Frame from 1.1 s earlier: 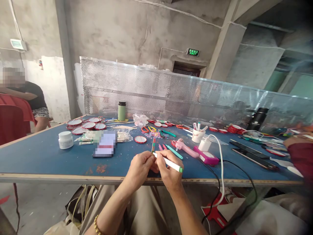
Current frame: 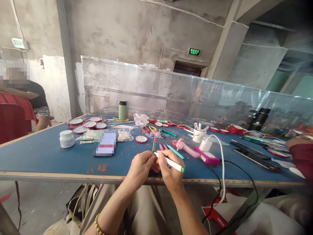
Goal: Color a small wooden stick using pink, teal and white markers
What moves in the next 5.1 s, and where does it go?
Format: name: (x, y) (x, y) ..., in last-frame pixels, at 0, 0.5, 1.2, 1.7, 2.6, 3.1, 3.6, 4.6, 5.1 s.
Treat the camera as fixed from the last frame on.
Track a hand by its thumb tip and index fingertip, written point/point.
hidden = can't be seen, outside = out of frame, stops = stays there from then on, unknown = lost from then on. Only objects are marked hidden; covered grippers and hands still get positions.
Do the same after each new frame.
white marker with green end: (170, 162) (170, 162) (170, 162) (171, 162) (176, 160) (176, 159) (176, 159) (174, 155) (172, 158)
left hand: (156, 155)/(155, 165) (157, 155)/(156, 165) (156, 155)/(156, 165) (158, 155)/(157, 165) (158, 154)/(157, 161) (160, 156)/(158, 163) (160, 153)/(158, 159) (162, 155)/(158, 161) (162, 155)/(158, 162)
right hand: (161, 153)/(157, 157) (161, 153)/(157, 156) (161, 153)/(157, 157) (162, 153)/(158, 157) (166, 149)/(163, 154) (167, 149)/(163, 152) (167, 149)/(163, 154) (165, 147)/(161, 147) (163, 150)/(160, 153)

